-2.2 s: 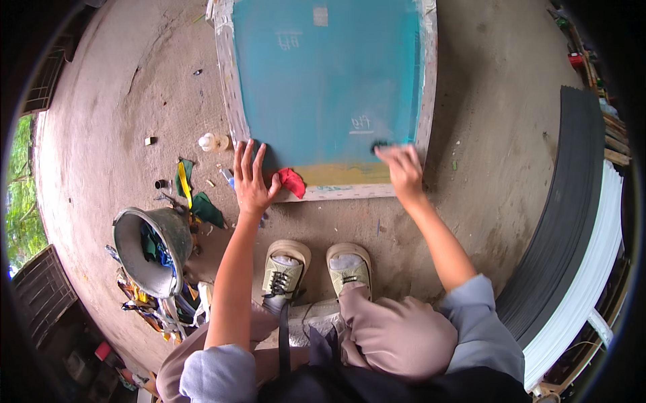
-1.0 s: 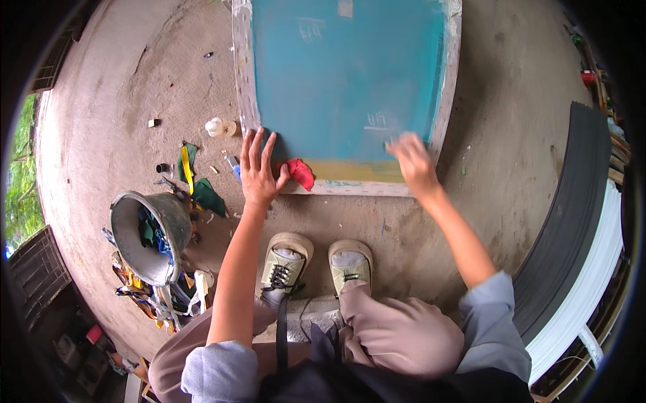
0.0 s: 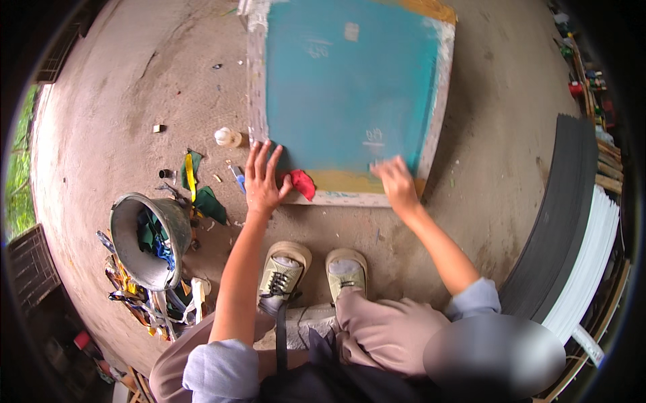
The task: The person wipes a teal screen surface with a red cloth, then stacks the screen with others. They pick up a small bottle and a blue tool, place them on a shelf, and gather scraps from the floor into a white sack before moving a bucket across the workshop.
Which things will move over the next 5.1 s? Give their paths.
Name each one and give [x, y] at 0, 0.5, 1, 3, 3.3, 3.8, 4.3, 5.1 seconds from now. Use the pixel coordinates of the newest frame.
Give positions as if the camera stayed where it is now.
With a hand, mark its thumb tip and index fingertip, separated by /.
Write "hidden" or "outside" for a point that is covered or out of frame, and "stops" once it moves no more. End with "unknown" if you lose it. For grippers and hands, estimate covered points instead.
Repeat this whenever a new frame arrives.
red cloth: [303, 183] [303, 183] [303, 183] [303, 183] [303, 183] [245, 194] [461, 154] [410, 77]
small dark green rag: [373, 167] [369, 136] [387, 78] [342, 169] [313, 186] [267, 214] stops
left hand: [286, 174]/[280, 146] [287, 175]/[280, 146] [290, 175]/[283, 147] [300, 178]/[293, 172] [294, 179]/[285, 172] [239, 192]/[210, 164] [277, 152]/[264, 118] [290, 139]/[284, 117]
right hand: [382, 170]/[372, 164] [381, 135]/[369, 128] [395, 82]/[396, 78] [359, 156]/[351, 154] [340, 178]/[335, 174] [248, 190]/[249, 171] [457, 144]/[454, 132] [385, 88]/[398, 68]

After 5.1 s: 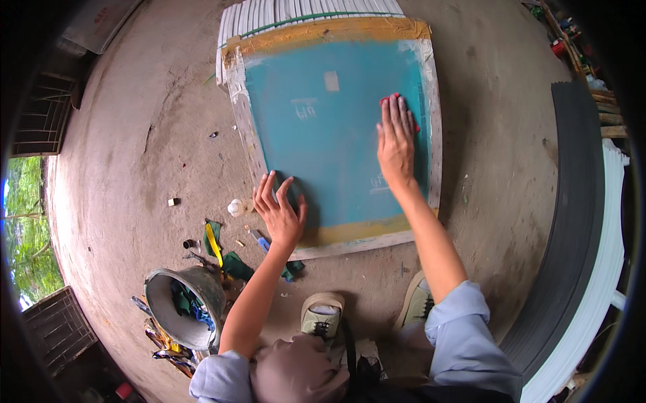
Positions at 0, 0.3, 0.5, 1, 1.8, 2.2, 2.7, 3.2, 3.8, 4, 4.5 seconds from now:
red cloth: [398, 109] [364, 188] [403, 89] [345, 118] [361, 194] [399, 182] [393, 182] [357, 195] [401, 200] [410, 186] [337, 225]
left hand: [298, 198]/[288, 179] [303, 202]/[295, 182] [304, 202]/[296, 183] [310, 204]/[299, 177] [306, 213]/[300, 183] [307, 214]/[301, 185] [305, 214]/[300, 185] [303, 215]/[296, 186] [318, 231]/[298, 196] [304, 244]/[300, 211] [273, 246]/[260, 230]
right hand: [376, 127]/[384, 104] [358, 199]/[360, 171] [365, 120]/[386, 92] [333, 158]/[334, 129] [370, 211]/[373, 187] [389, 187]/[388, 180] [388, 192]/[383, 186] [345, 224]/[356, 196] [375, 229]/[394, 206] [371, 208]/[389, 187] [339, 221]/[331, 208]

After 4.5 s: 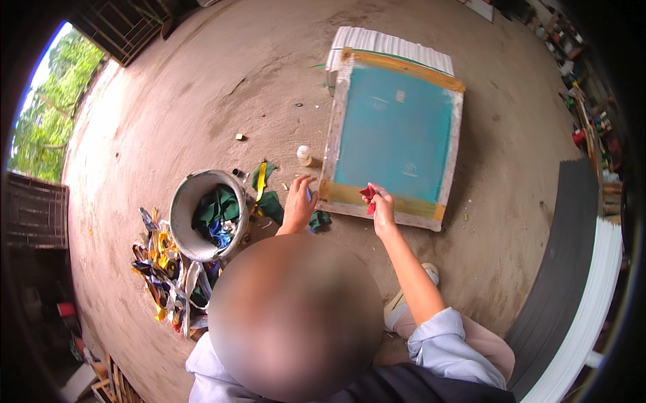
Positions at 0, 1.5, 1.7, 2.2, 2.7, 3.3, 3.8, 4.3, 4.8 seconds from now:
red cloth: [369, 197] [404, 198] [413, 189] [408, 182] [407, 174] [393, 186] [397, 180] [387, 187] [409, 182]
small plastic bottle with white cap: [305, 155] [394, 187] [388, 174] [305, 150] [305, 161] stops
left hand: [316, 195]/[313, 178] [391, 198]/[385, 186] [386, 183]/[378, 171] [315, 152]/[303, 148] [311, 160]/[290, 152] [340, 182]/[338, 164] stops
right hand: [372, 196]/[368, 186] [407, 192]/[401, 187] [417, 182]/[412, 177] [390, 193]/[397, 173] [405, 183]/[406, 174] [402, 186]/[399, 179] [406, 185]/[404, 177] [401, 187]/[396, 180] [404, 182]/[404, 177]

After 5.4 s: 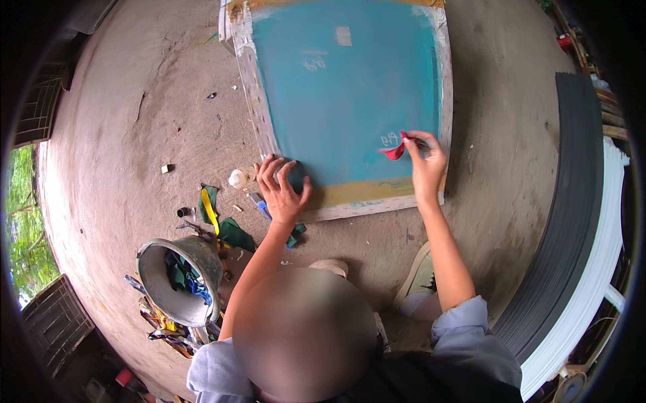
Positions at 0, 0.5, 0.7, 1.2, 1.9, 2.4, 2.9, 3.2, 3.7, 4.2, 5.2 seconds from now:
red cloth: [395, 149] [406, 149] [371, 150] [372, 140] [416, 130] [351, 159] [389, 123] [396, 119] [386, 144] [393, 122] [381, 134]
right hand: [406, 141]/[406, 137] [404, 156]/[415, 137] [358, 181]/[362, 154] [371, 166]/[364, 144] [421, 135]/[424, 128] [373, 148]/[371, 148] [392, 134]/[390, 122] [385, 142]/[376, 138] [391, 150]/[385, 143] [397, 135]/[390, 123] [382, 149]/[376, 128]

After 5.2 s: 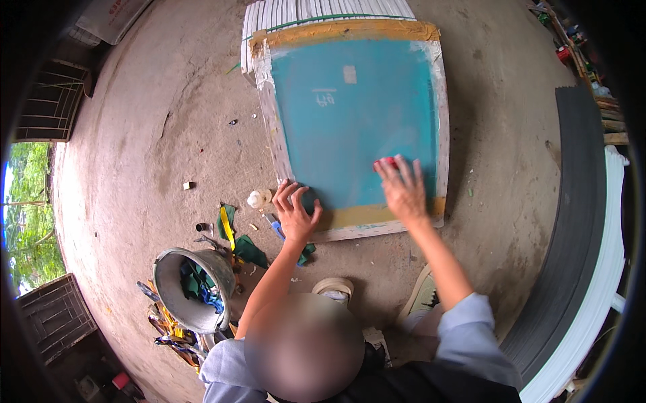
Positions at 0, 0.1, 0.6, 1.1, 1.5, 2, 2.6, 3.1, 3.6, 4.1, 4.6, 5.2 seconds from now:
wood-framed teal printing screen: [355, 122] [355, 122] [355, 122] [355, 122] [349, 121] [357, 123] [385, 155] [395, 214] [397, 210] [385, 222] [396, 210] [412, 233]
red cloth: [386, 163] [401, 157] hidden hidden hidden hidden hidden [583, 156] [571, 154] [567, 136] [563, 118] [513, 161]
left hand: [315, 200]/[305, 187] [316, 200]/[306, 187] [314, 200]/[305, 186] [309, 187]/[284, 169] [273, 140]/[274, 152] [272, 141]/[281, 157] [273, 181]/[278, 175] [134, 117]/[177, 94] [143, 112]/[174, 97] [135, 132]/[158, 116] [130, 127]/[171, 107] [119, 166]/[162, 125]
right hand: [387, 177]/[381, 157] [390, 178]/[387, 158] [341, 203]/[343, 179] [354, 223]/[359, 198] [366, 177]/[380, 150] [397, 161]/[407, 132] [525, 57]/[525, 43] [597, 181]/[597, 153] [581, 163]/[572, 134] [564, 189]/[572, 168] [571, 118]/[564, 107] [243, 224]/[244, 138]

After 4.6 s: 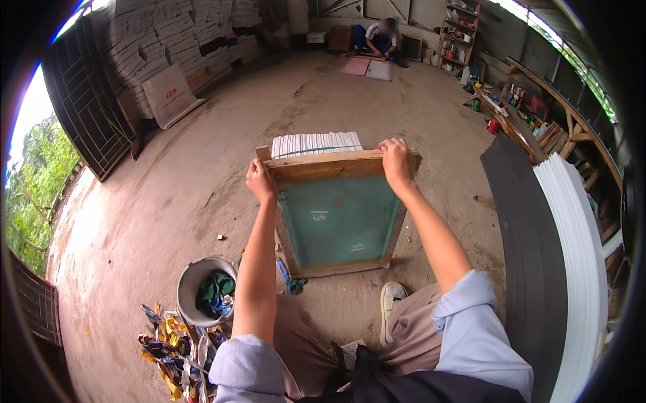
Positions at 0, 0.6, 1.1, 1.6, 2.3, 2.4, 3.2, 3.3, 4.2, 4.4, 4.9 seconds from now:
wood-framed teal printing screen: [337, 215] [344, 214] [341, 214] [336, 212] [341, 212] [341, 212] [340, 215] [340, 215] [338, 211] [338, 211] [331, 203]
red cloth: [382, 149] [342, 158] [304, 168] [294, 171] [280, 176] [292, 171] [270, 168] [273, 171] [365, 154] [310, 274] [298, 277]
left hand: [255, 157]/[262, 161] [250, 163]/[260, 164] [249, 170]/[260, 164] [246, 171]/[263, 164] [255, 167]/[266, 166] [255, 167]/[266, 166] [254, 170]/[261, 171] [254, 170]/[261, 171] [255, 163]/[258, 163] [255, 165]/[256, 164] [253, 154]/[258, 161]
right hand: [382, 146]/[383, 146] [290, 174]/[296, 155] [317, 170]/[304, 161] [272, 181]/[259, 169] [308, 183]/[288, 177] [320, 179]/[300, 172] [289, 184]/[270, 163] [291, 183]/[272, 166] [373, 172]/[367, 167] [356, 211]/[350, 210] [323, 141]/[328, 142]

